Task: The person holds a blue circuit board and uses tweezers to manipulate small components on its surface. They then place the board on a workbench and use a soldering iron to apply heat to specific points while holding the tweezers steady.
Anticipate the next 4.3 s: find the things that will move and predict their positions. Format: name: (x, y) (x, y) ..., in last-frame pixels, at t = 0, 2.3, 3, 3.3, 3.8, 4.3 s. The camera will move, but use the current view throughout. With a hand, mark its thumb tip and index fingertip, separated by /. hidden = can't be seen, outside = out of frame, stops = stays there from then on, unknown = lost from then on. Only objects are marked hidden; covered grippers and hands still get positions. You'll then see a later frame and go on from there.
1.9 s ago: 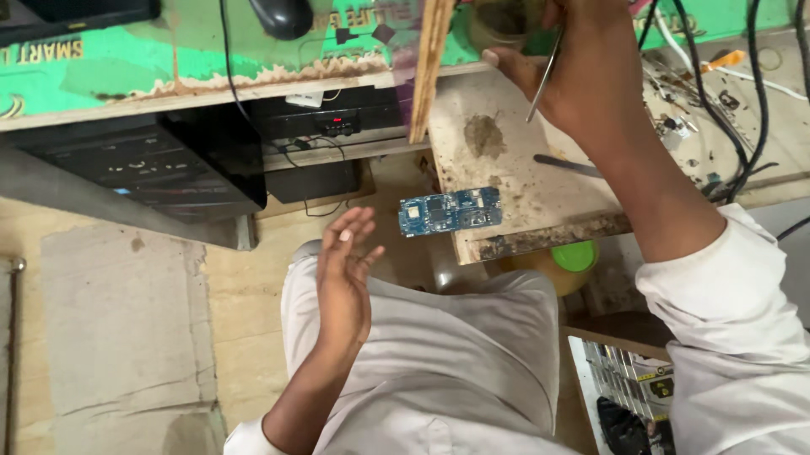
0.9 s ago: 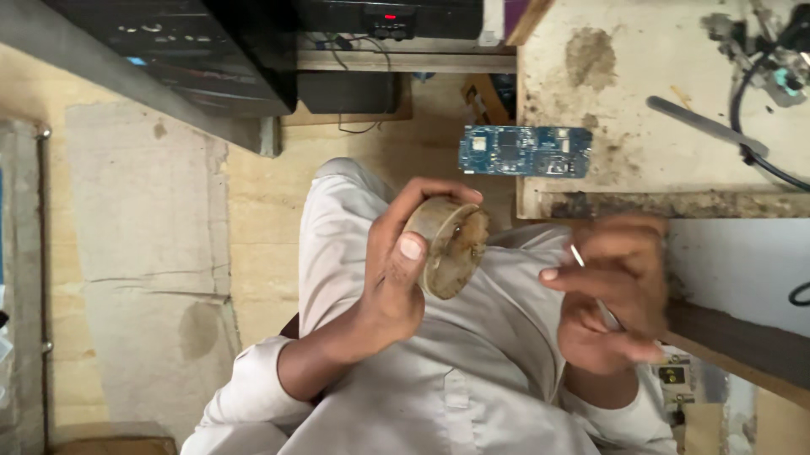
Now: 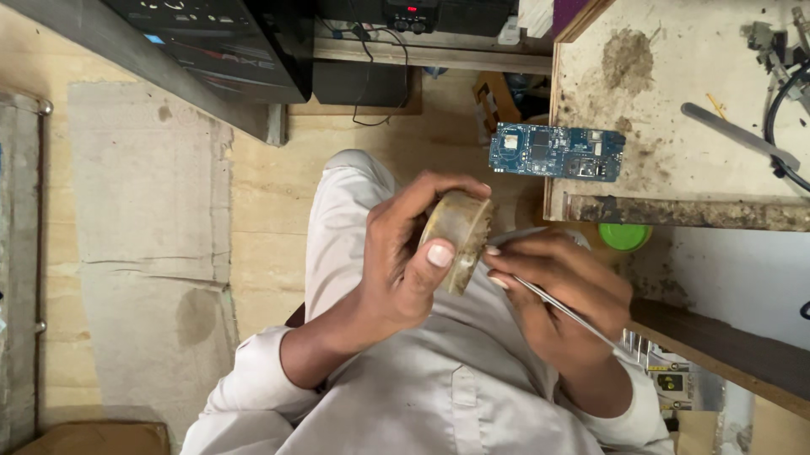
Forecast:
blue circuit board: (557, 152) (563, 153) (580, 142) (583, 142) (588, 139) (590, 139)
metal tweezers: (559, 306) outside (630, 263) (619, 264) (606, 253) (596, 255)
left hand: (444, 245)/(473, 198) (481, 138)/(501, 133) (516, 147)/(522, 156) (522, 162)/(524, 170) (529, 159)/(540, 164) (527, 161)/(534, 171)
right hand: (492, 267)/(498, 250) outside (593, 232)/(612, 214) (585, 222)/(597, 208) (571, 220)/(583, 204) (566, 219)/(573, 212)

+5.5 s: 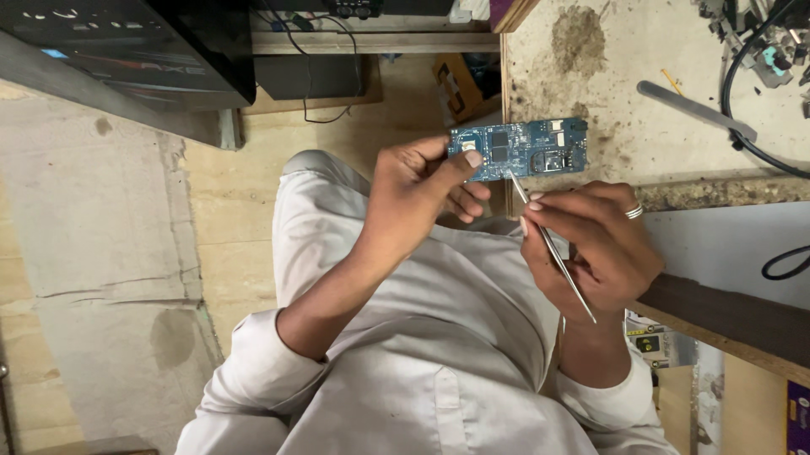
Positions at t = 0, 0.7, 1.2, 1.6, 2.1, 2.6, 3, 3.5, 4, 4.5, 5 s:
blue circuit board: (519, 148) (562, 133) stops
metal tweezers: (553, 249) hidden hidden hidden (729, 404) (687, 398) (698, 309) (712, 203) (724, 102) (640, 102) (643, 104)
black and yellow hot air gun: hidden hidden hidden hidden (678, 324) (534, 319) (648, 401) outside (728, 190) (685, 89) (661, 67)
left hand: (472, 155)/(482, 164) (393, 152)/(424, 131) (320, 212)/(332, 185) (474, 296)/(477, 289) outside (587, 380)/(659, 331) (583, 390)/(687, 352) (771, 421)/outside (755, 249)/(803, 105) (738, 126)/(740, 5) (718, 85)/outside
right hand: (521, 218)/(533, 205) outside outside unknown

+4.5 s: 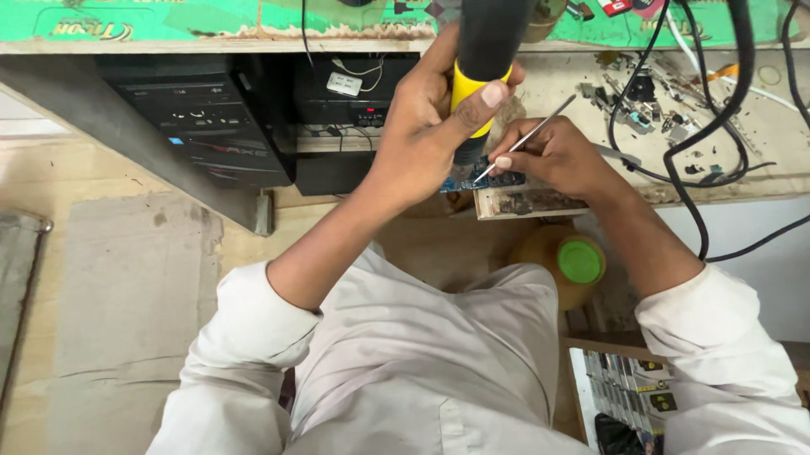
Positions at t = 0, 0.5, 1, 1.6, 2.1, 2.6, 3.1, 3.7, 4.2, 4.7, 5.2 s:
metal tweezers: (524, 138) (528, 139) (532, 139) (537, 140) (554, 133) (551, 138) (554, 137) stops
black and yellow hot air gun: (480, 86) (464, 77) (463, 61) (466, 54) (474, 46) (480, 44) (480, 39) (482, 38) stops
left hand: (499, 94)/(498, 48) (482, 76)/(484, 36) (478, 63)/(482, 28) (479, 51)/(481, 18) (486, 42)/(488, 14) (491, 37)/(494, 23) (491, 32)/(496, 19) (492, 28)/(498, 14) stops
right hand: (500, 161)/(498, 160) (503, 164)/(501, 161) (506, 164)/(503, 159) (512, 164)/(507, 159) (527, 158)/(518, 153) (531, 157)/(527, 152) stops

